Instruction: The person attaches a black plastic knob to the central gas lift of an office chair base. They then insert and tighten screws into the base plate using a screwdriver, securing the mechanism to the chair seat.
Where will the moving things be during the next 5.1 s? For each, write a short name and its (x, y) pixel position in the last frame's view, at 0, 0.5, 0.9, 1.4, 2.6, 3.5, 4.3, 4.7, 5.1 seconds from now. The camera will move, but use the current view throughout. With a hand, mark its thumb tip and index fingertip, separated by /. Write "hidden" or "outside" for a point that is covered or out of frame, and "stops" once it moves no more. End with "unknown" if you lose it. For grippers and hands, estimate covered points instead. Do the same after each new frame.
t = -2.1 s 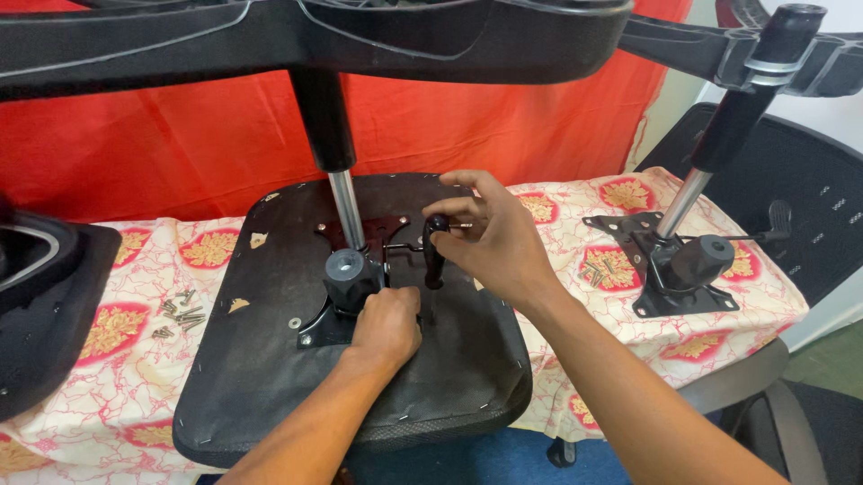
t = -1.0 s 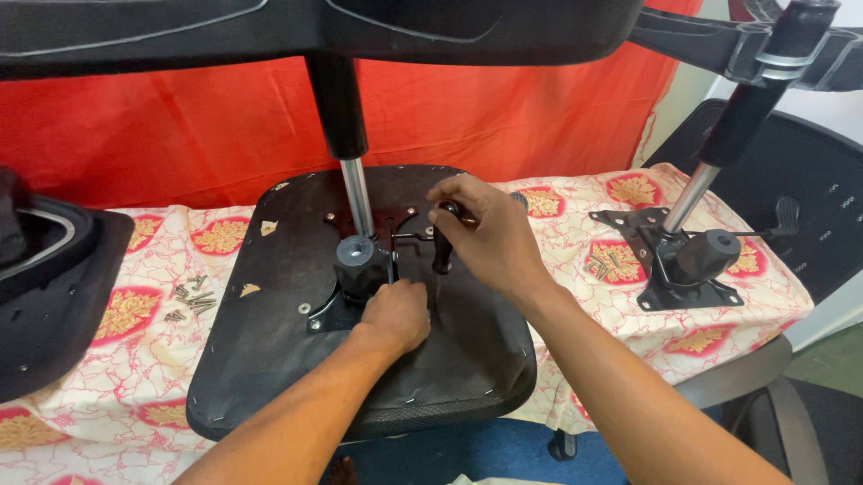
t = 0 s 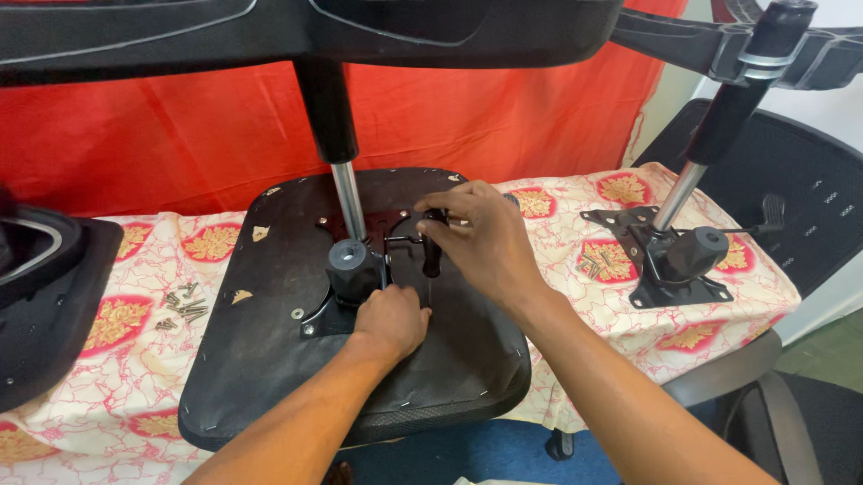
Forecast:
black-handled screwdriver: (431, 253) (437, 250) (429, 251) (435, 250) (425, 259) (417, 263) (424, 252) (438, 247) (435, 260)
left hand: (426, 312)/(406, 306) (430, 317)/(405, 303) (428, 312)/(408, 308) (427, 310)/(409, 310) (419, 321)/(407, 309) (423, 315)/(408, 299) (427, 288)/(412, 287) (426, 319)/(419, 317) (394, 338)/(384, 328)
right hand: (426, 225)/(422, 201) (431, 219)/(431, 188) (431, 219)/(415, 198) (430, 224)/(439, 205) (417, 237)/(430, 208) (400, 239)/(401, 211) (428, 227)/(424, 194) (453, 220)/(451, 189) (441, 236)/(439, 205)

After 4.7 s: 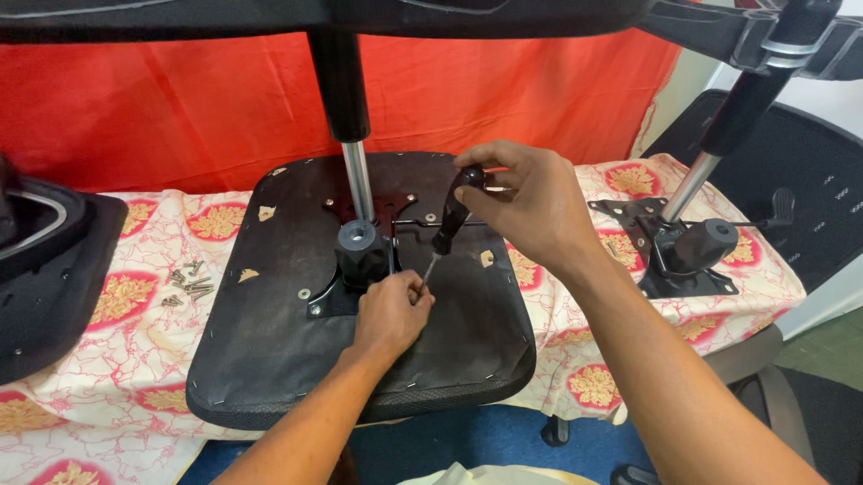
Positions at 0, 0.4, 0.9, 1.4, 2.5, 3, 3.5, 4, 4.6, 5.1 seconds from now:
black-handled screwdriver: (449, 225) (445, 238) (337, 251) (288, 251) (258, 253) (275, 240) (291, 246) (289, 240) (297, 234) (287, 237)
metal screw: (316, 310) (316, 310) (316, 310) hidden (280, 309) (278, 307) (237, 303) (180, 297) (164, 285) (142, 282)
left hand: (429, 299)/(422, 298) (398, 317)/(387, 308) (328, 320)/(322, 290) (322, 307)/(319, 300) (325, 299)/(335, 289) (325, 294)/(332, 287) (314, 281)/(325, 271) (314, 258)/(295, 243) (312, 257)/(324, 232) (307, 260)/(323, 228)
right hand: (465, 198)/(464, 166) (452, 214)/(451, 182) (339, 241)/(333, 206) (287, 237)/(289, 207) (244, 219)/(255, 193) (261, 219)/(286, 190) (292, 247)/(257, 232) (262, 214)/(290, 192) (279, 221)/(275, 211) (254, 211)/(258, 176)

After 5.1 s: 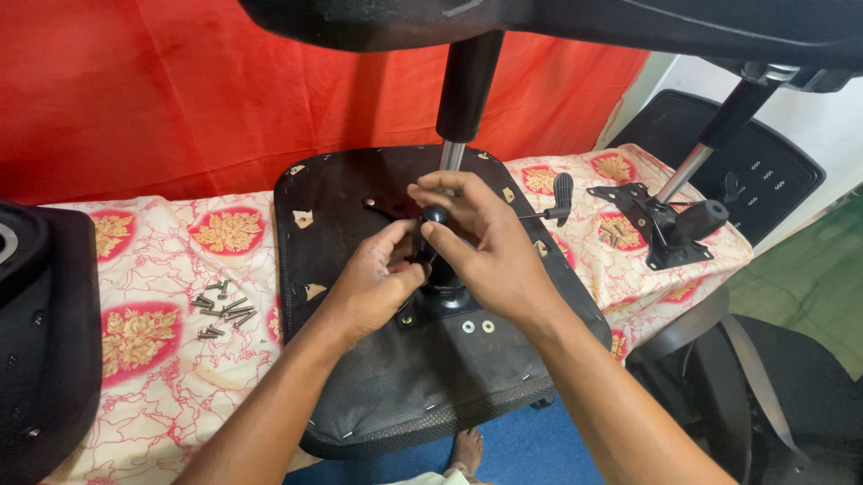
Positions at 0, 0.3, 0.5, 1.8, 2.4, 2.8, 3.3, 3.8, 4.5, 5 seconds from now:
black-handled screwdriver: (426, 248) (425, 250) (417, 247) (411, 250) (423, 252) (418, 252) (435, 253) (447, 247) (455, 253) (452, 252)
left hand: (427, 270)/(436, 235) (434, 272)/(434, 249) (434, 264)/(423, 247) (422, 267)/(419, 253) (429, 253)/(421, 241) (423, 267)/(414, 250) (402, 333)/(404, 306) (402, 326)/(399, 321) (410, 327)/(412, 317) (401, 327)/(406, 318)
right hand: (425, 225)/(420, 186) (409, 240)/(413, 211) (416, 225)/(434, 196) (398, 240)/(406, 209) (412, 226)/(418, 216) (409, 234)/(421, 208) (438, 232)/(438, 214) (450, 225)/(449, 207) (460, 231)/(458, 213) (455, 230)/(457, 211)

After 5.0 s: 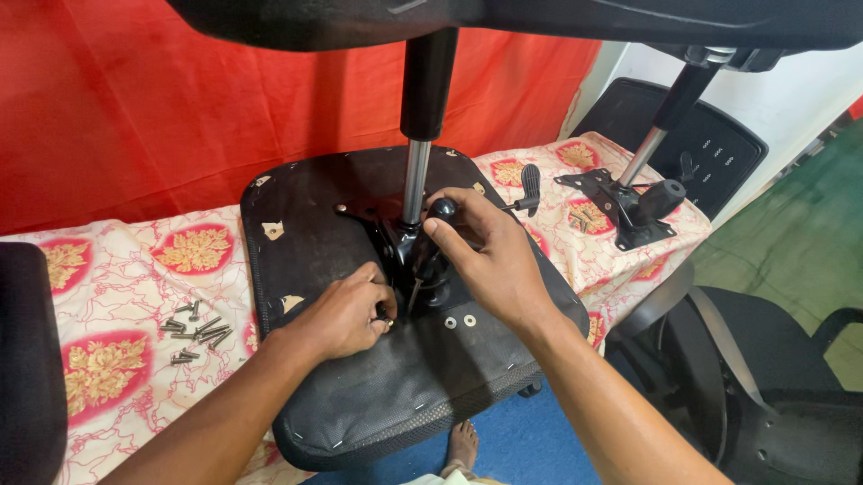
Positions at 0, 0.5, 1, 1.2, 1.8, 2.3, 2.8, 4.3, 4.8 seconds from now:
black-handled screwdriver: (429, 248) (423, 249) (421, 251) (424, 253) (412, 259) stops
left hand: (384, 327)/(389, 318) (385, 328)/(393, 319) (401, 312)/(390, 300) (383, 327)/(392, 315) (402, 320)/(392, 313) (394, 322)/(391, 310) (396, 329)/(393, 315) (401, 327)/(398, 315) (412, 316)/(386, 307)
right hand: (430, 226)/(432, 207) (422, 226)/(425, 205) (418, 229)/(421, 208) (424, 230)/(427, 207) (407, 241)/(411, 214) (403, 244)/(405, 217) (402, 244)/(402, 219) (407, 251)/(407, 224) (405, 251)/(405, 225)

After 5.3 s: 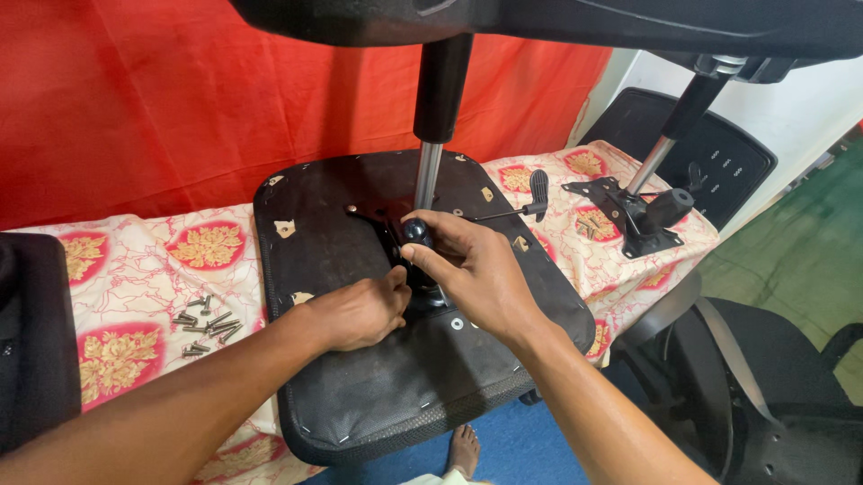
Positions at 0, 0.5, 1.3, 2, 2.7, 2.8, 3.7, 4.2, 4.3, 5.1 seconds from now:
black-handled screwdriver: (413, 265) (413, 265) (412, 264) (418, 266) (426, 259) (429, 257) (415, 257) stops
metal screw: hidden hidden hidden (390, 320) (431, 333) stops
left hand: (404, 323)/(391, 314) (412, 310)/(386, 306) (407, 305)/(388, 299) (394, 333)/(400, 305) (407, 334)/(400, 316) (384, 310)/(380, 297) (380, 179)/(366, 145) (434, 103)/(433, 82) (437, 108)/(433, 90) (364, 177)/(344, 160)
right hand: (408, 252)/(406, 227) (408, 251)/(405, 224) (405, 254)/(404, 226) (413, 250)/(410, 223) (423, 242)/(422, 214) (429, 237)/(427, 210) (416, 237)/(421, 220) (411, 242)/(417, 221) (411, 244)/(418, 221) (412, 251)/(414, 223)

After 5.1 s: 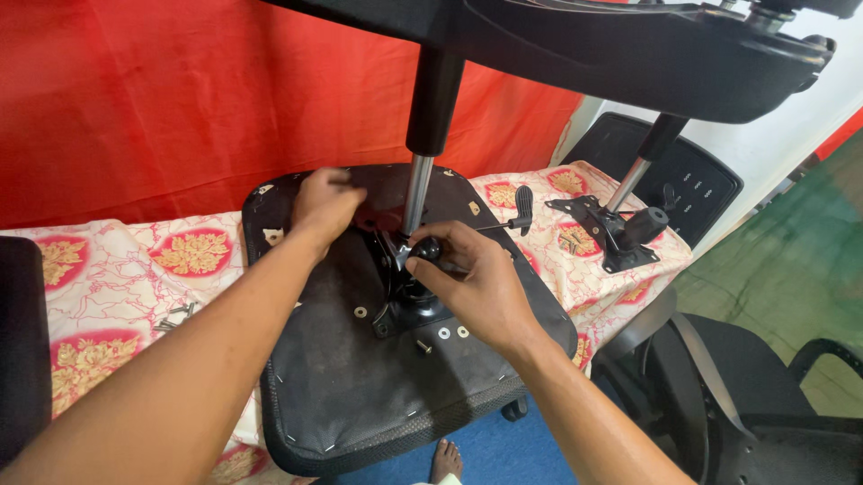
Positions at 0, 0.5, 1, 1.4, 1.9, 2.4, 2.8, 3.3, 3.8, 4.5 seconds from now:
black-handled screwdriver: (411, 273) (411, 270) (405, 266) (410, 271) (414, 286) (407, 281) (432, 267) (433, 331) (437, 328) (483, 310)
left hand: (363, 190)/(344, 173) (300, 257)/(283, 269) (294, 260)/(289, 261) (292, 264)/(281, 269) (280, 290)/(241, 263) (312, 280)/(286, 253) (393, 206)/(381, 170) (458, 146)/(453, 136) (462, 132)/(456, 129) (446, 123)/(436, 117)
right hand: (411, 266)/(414, 238) (408, 257)/(410, 231) (399, 255)/(401, 228) (409, 260)/(410, 235) (409, 277)/(406, 249) (406, 270)/(404, 244) (457, 213)/(448, 224) (415, 263)/(450, 260) (425, 253)/(438, 257) (436, 256)/(453, 252)

